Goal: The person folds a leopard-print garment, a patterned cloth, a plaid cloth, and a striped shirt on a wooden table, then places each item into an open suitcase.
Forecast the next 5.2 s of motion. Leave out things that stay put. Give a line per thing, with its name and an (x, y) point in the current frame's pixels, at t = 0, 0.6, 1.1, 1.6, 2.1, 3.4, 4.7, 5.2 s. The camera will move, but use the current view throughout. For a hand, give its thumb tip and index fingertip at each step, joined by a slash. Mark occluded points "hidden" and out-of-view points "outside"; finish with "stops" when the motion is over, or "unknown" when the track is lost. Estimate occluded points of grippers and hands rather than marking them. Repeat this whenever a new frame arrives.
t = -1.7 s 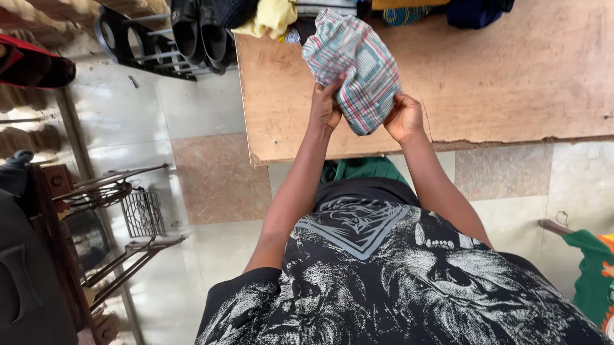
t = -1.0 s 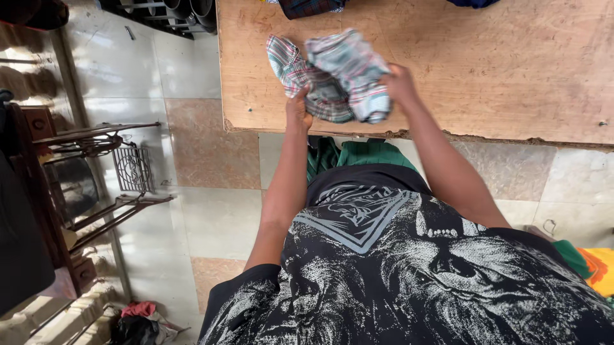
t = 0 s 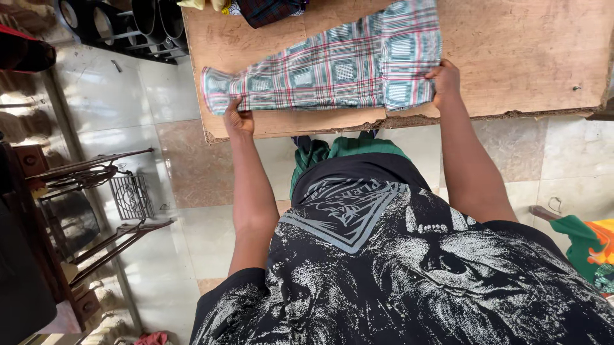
teal, white and red plaid cloth: (341, 69) (338, 69) (356, 71) (385, 69) (383, 66) (397, 62) (393, 48) (405, 41)
left hand: (239, 91)/(233, 89) (216, 102)/(212, 100) (256, 99)/(226, 94) (313, 113)/(284, 90) (306, 114)/(279, 95) (274, 108)/(276, 114) (220, 20)/(226, 20) (211, 49)/(212, 46)
right hand: (429, 73)/(429, 59) (409, 69)/(418, 60) (456, 62)/(479, 52) (523, 53)/(515, 54) (486, 59)/(513, 35) (537, 61)/(556, 60) unknown

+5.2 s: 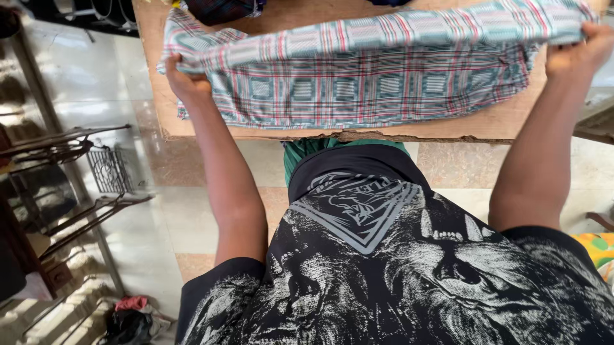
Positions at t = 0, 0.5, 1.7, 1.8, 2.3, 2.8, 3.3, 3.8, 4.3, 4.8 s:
teal, white and red plaid cloth: (374, 65) (375, 78) (365, 84) (364, 81) (347, 84) (365, 100) (339, 102) (331, 104) (321, 100) (337, 99)
left hand: (173, 51)/(176, 47) (209, 102)/(208, 99) (193, 81)/(190, 82) (195, 76)/(191, 82) (187, 63)/(182, 63) (195, 74)/(173, 68) (195, 86)/(182, 91) (174, 84)/(175, 80) (193, 83)/(187, 54) (277, 100)/(272, 84)
right hand: (596, 19)/outside (545, 81)/(544, 69) unknown

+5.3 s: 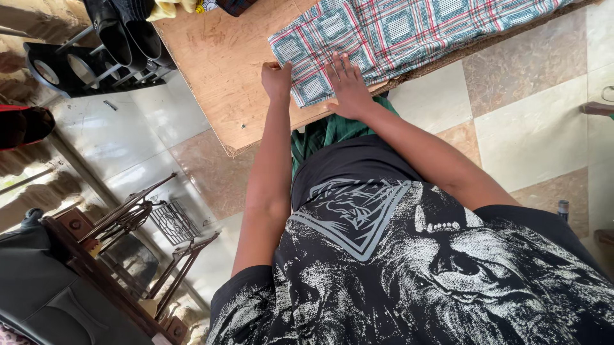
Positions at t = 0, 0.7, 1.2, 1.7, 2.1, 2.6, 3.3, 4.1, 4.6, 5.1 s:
teal, white and red plaid cloth: (393, 34) (384, 42) (400, 35) (397, 33) (394, 31) (384, 35) (402, 29) (408, 21) (441, 10) (437, 6)
left hand: (289, 64)/(278, 67) (299, 49)/(282, 37) (361, 48)/(340, 32) (334, 39)/(320, 43) (329, 39)/(323, 39) (313, 25)/(299, 27) (352, 40)/(333, 36) (361, 15)/(353, 20) outside (419, 31)/(387, 19)
right hand: (327, 104)/(328, 61) (322, 102)/(329, 77) (385, 79)/(398, 70) (349, 101)/(373, 46) (354, 103)/(373, 51) (350, 87)/(348, 63) (386, 82)/(418, 47) (389, 86)/(405, 40) (436, 40)/(441, 32) (469, 29)/(474, 32)

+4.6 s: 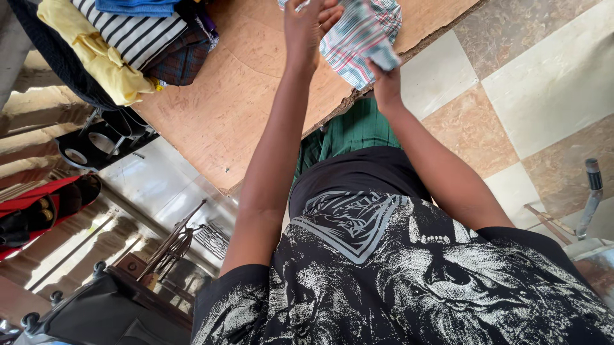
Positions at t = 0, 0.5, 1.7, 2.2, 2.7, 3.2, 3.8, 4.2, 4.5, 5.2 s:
teal, white and red plaid cloth: (357, 36) (362, 24) (352, 21) (351, 19) (329, 22) (315, 29) (307, 50) (310, 52) (307, 44) (304, 50)
left hand: outside (350, 53)/(319, 48) (347, 45)/(334, 42) (346, 44)/(333, 41) (319, 47)/(282, 53) (315, 59)/(275, 52) (343, 66)/(355, 71) (335, 61)/(344, 62) (316, 70)/(311, 79) (311, 82)/(300, 81)
right hand: (367, 60)/(371, 49) (398, 38)/(409, 35) outside outside outside (347, 14)/outside (322, 11)/outside (329, 18)/outside (331, 22)/(337, 11) (343, 18)/(358, 35)

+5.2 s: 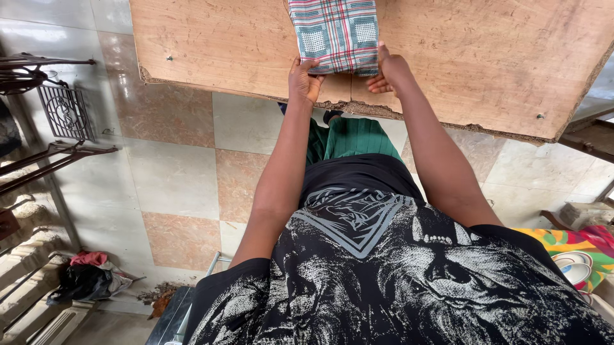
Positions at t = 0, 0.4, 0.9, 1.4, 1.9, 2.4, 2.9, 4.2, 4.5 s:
teal, white and red plaid cloth: (334, 31) (333, 23) (334, 25) (336, 20) (317, 11) (209, 23) (52, 103) outside outside
left hand: (316, 61)/(307, 50) (316, 61)/(304, 41) (310, 56)/(306, 44) (318, 23)/(319, 22) (299, 29)/(299, 16) (188, 56)/(195, 37) (41, 142)/(45, 119) outside outside
right hand: (382, 42)/(377, 65) (375, 45)/(375, 33) (381, 34)/(382, 37) (368, 10)/(361, 18) outside/(335, 2) outside (49, 67)/(44, 60) outside outside

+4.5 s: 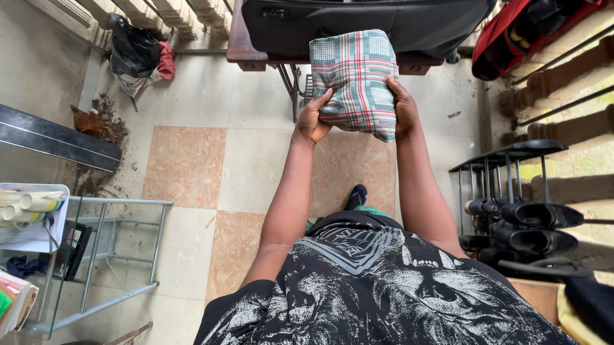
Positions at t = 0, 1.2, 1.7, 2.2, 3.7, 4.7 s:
teal, white and red plaid cloth: (354, 81) outside outside outside outside outside
left hand: (328, 91)/(338, 84) outside outside outside outside outside
right hand: (391, 78)/(378, 74) outside outside unknown

